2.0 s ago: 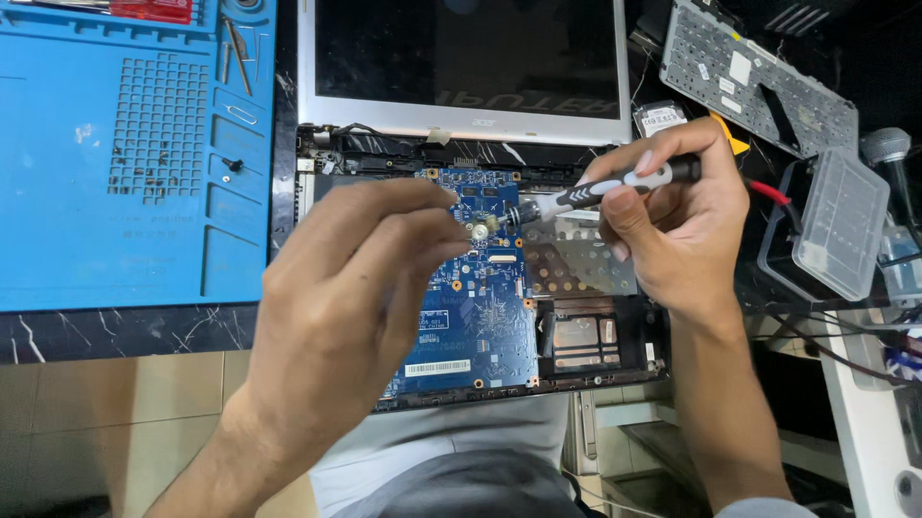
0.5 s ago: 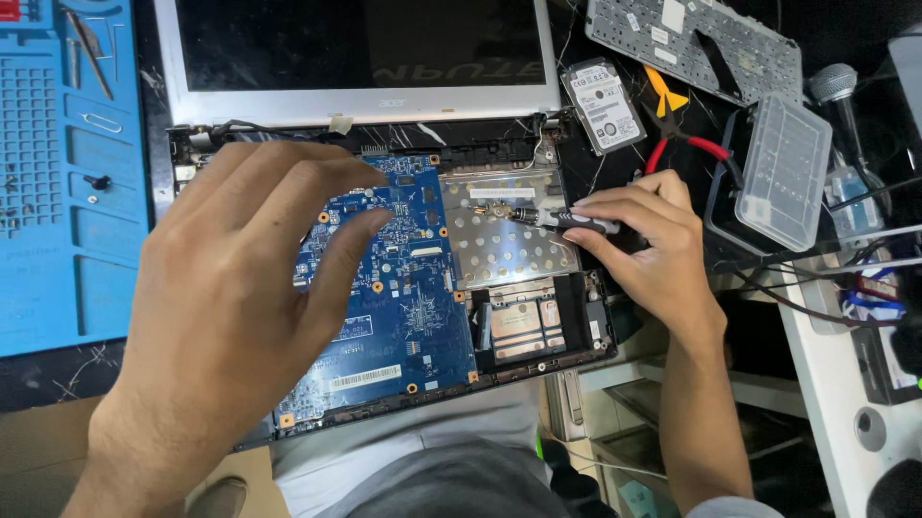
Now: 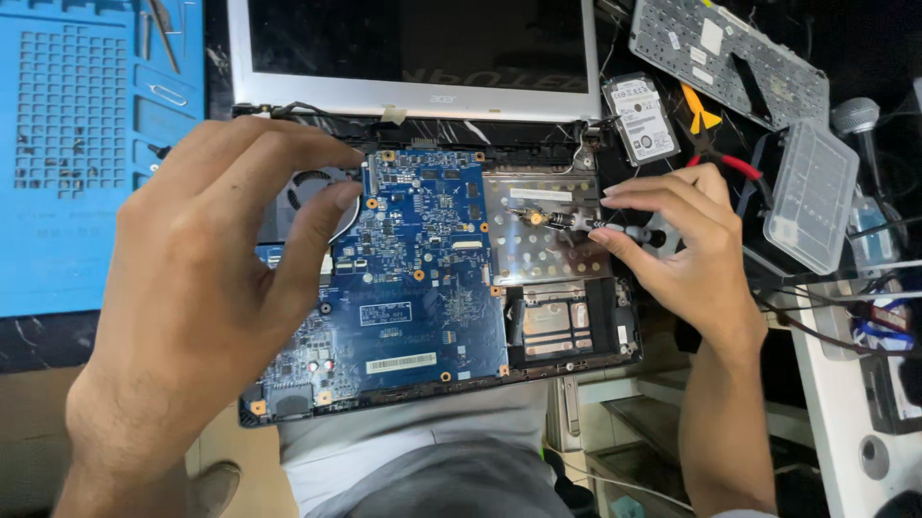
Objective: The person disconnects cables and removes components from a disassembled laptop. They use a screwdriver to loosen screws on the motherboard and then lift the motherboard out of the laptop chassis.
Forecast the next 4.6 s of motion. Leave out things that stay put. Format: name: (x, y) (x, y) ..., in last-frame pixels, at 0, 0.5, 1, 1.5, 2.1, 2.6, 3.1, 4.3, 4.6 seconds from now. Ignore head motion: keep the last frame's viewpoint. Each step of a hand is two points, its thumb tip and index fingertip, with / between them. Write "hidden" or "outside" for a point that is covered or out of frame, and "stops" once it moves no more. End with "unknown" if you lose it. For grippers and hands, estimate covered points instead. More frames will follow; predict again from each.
black and silver precision screwdriver: (602, 229) (579, 234) (548, 241) stops
left hand: (344, 185)/(343, 159) (274, 244)/(287, 225) (276, 252)/(289, 240) (278, 242)/(292, 243) (269, 266)/(292, 255) (264, 278)/(303, 252) (261, 285)/(303, 254) (293, 264)/(313, 241) (312, 265)/(306, 244)
right hand: (592, 233)/(607, 208) (367, 245)/(362, 217) (319, 254)/(312, 242) (317, 272)/(305, 245) (325, 276)/(312, 244) (324, 275)/(318, 235) (321, 264)/(312, 230) (312, 248)/(320, 235) (317, 239)/(326, 232)

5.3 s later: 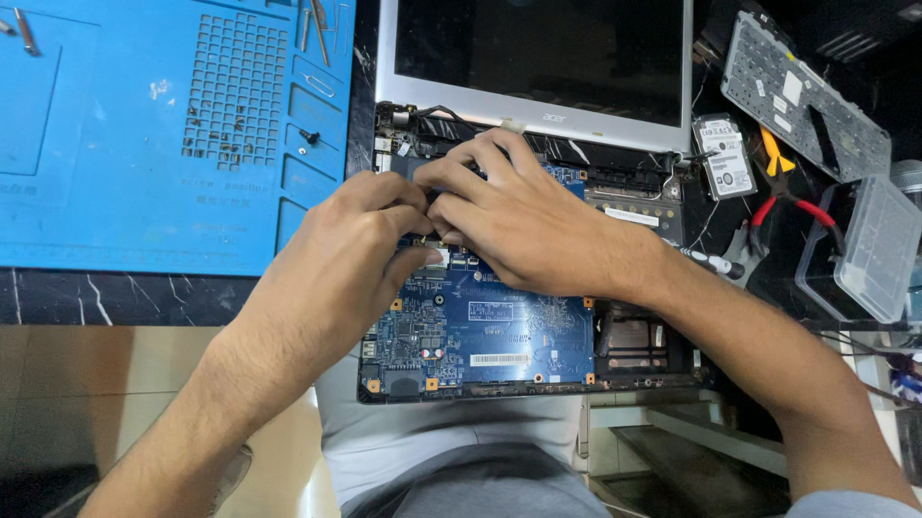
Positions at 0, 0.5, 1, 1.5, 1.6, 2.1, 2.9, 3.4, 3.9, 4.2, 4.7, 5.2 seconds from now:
left hand: (432, 259)/(431, 225) (436, 256)/(429, 224) (441, 262)/(425, 226) (434, 262)/(423, 236) (429, 262)/(422, 237) (439, 263)/(420, 254) (440, 301)/(436, 257) (449, 303)/(428, 269) (449, 296)/(424, 278) (450, 306)/(420, 271) (438, 311)/(421, 272) (439, 310)/(431, 246)
right hand: (449, 229)/(449, 222) (444, 239)/(448, 230) (454, 229)/(451, 226) (482, 242)/(454, 227) (497, 250)/(456, 230) (450, 238)/(452, 234) (451, 239)/(461, 230) (439, 233)/(439, 207) (450, 233)/(454, 223) (453, 234)/(444, 225) (430, 240)/(435, 232) (428, 236)/(436, 234)

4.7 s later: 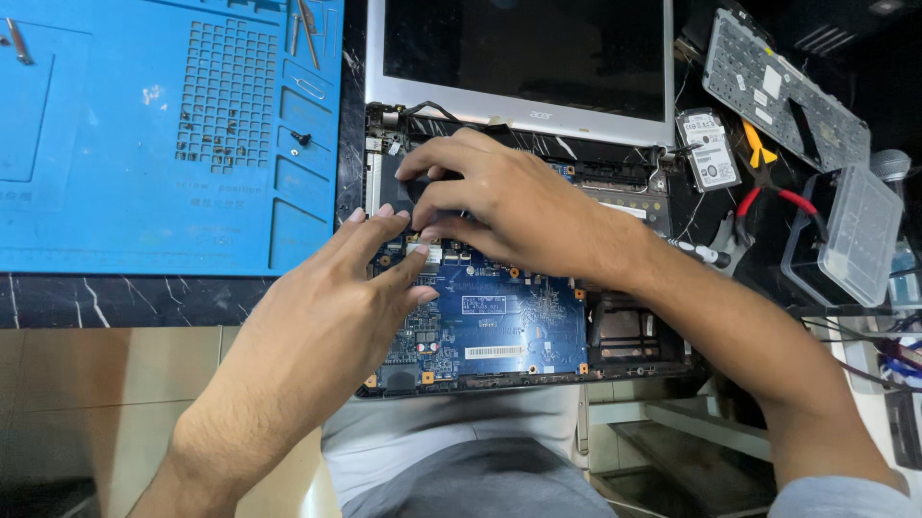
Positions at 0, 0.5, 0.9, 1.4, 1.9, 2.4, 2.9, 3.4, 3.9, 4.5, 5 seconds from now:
small Wi-Fi card with white label: (428, 253) (428, 253) (428, 253) (428, 253) (428, 253) (426, 253) (424, 252) (425, 238) (390, 193) (213, 220) (220, 221)
left hand: (431, 305)/(414, 268) (432, 304)/(423, 242) (432, 300)/(421, 259) (421, 286)/(425, 247) (414, 250)/(406, 236) (422, 230)/(410, 228) (421, 228)/(413, 238) (415, 216)/(410, 226) (379, 167)/(371, 172) (242, 228)/(194, 203) (307, 224)/(263, 186)
right hand: (420, 235)/(425, 228) (419, 232)/(427, 229) (415, 238)/(434, 232) (431, 231)/(425, 225) (440, 252)/(440, 230) (449, 233)/(449, 233) (437, 245)/(448, 242) (437, 221)/(446, 227) (402, 172)/(410, 179) (275, 201)/(288, 197) (440, 216)/(434, 200)

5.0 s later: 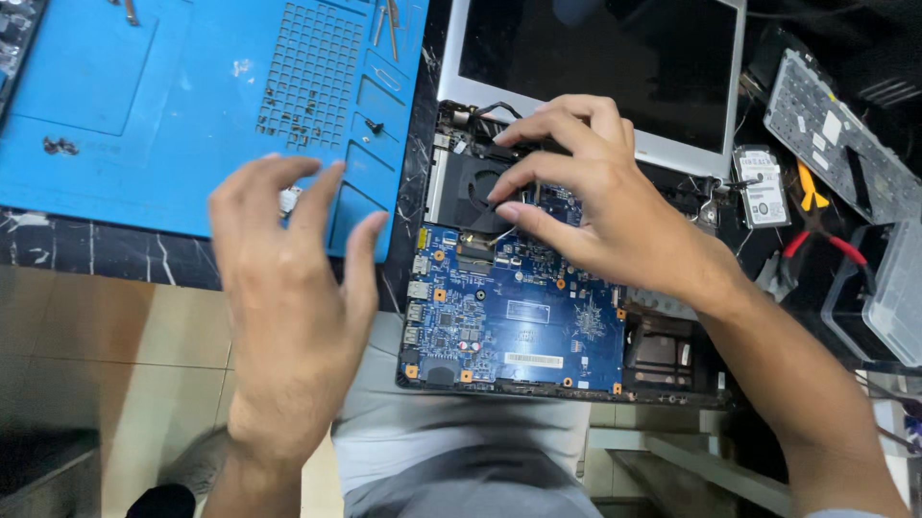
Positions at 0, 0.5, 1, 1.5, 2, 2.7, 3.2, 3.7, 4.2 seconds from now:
left hand: (375, 209)/(340, 167) (522, 286)/(500, 231) (531, 289)/(486, 256) (533, 273)/(492, 262) (550, 286)/(487, 267) (528, 269)/(481, 265) (531, 264)/(474, 263) (534, 278)/(481, 257) (604, 394)/(605, 340)
right hand: (501, 218)/(497, 201) (633, 263)/(622, 231) (647, 298)/(632, 261) (640, 299)/(625, 264) (639, 296)/(622, 264) (628, 305)/(618, 258) (655, 292)/(620, 261) (635, 310)/(620, 259) (648, 306)/(622, 261)

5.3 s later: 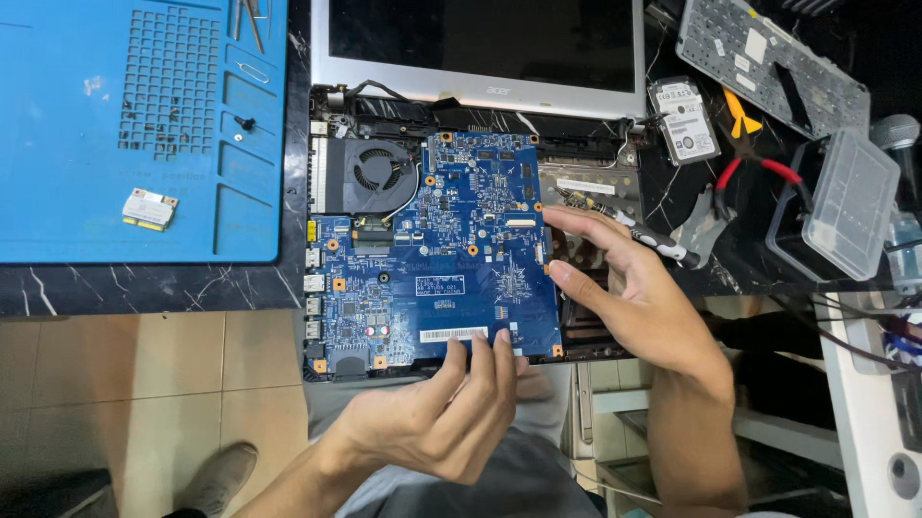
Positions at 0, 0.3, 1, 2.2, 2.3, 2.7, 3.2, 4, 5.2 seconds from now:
left hand: (544, 392)/(513, 353) (538, 380)/(512, 355) (538, 374)/(517, 350) (475, 358)/(306, 265) (472, 357)/(302, 263) (474, 361)/(310, 243) (472, 357)/(305, 258) (476, 362)/(310, 269) (479, 356)/(312, 262)
right hand: (552, 267)/(539, 216) (560, 262)/(538, 215) (553, 259)/(543, 222) (548, 252)/(543, 198) (550, 249)/(542, 199) (549, 249)/(543, 198) (551, 248)/(541, 195) (552, 249)/(546, 194) (563, 239)/(547, 195)

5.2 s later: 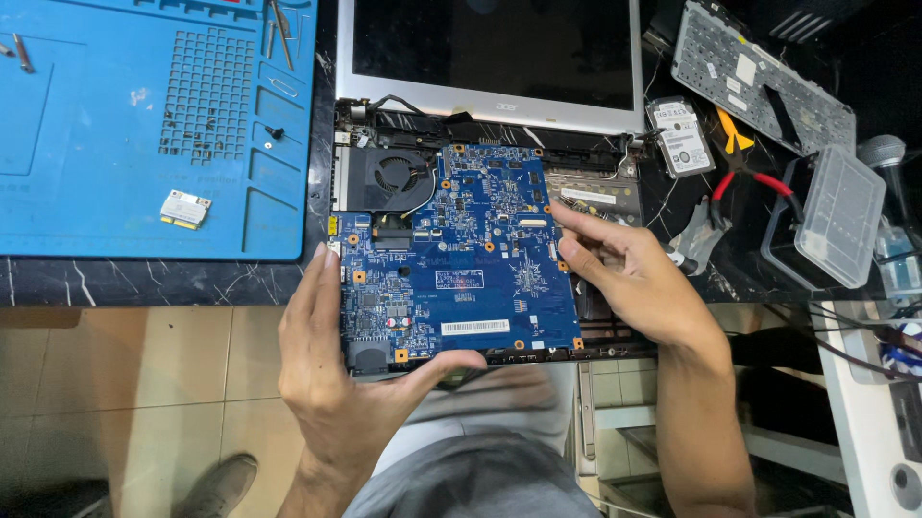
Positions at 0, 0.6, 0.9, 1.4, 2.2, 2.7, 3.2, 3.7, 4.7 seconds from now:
left hand: (481, 355)/(328, 262) (479, 356)/(326, 259) (478, 357)/(329, 266) (481, 358)/(336, 270) (472, 354)/(334, 262) (426, 254)/(380, 199) (415, 162)/(414, 149) (474, 386)/(439, 205) (467, 382)/(364, 245)
right hand: (561, 246)/(546, 206) (561, 247)/(546, 205) (562, 248)/(547, 206) (561, 250)/(544, 216) (556, 247)/(540, 214) (549, 221)/(542, 193) (497, 176)/(486, 144) (548, 251)/(543, 200) (562, 236)/(542, 226)

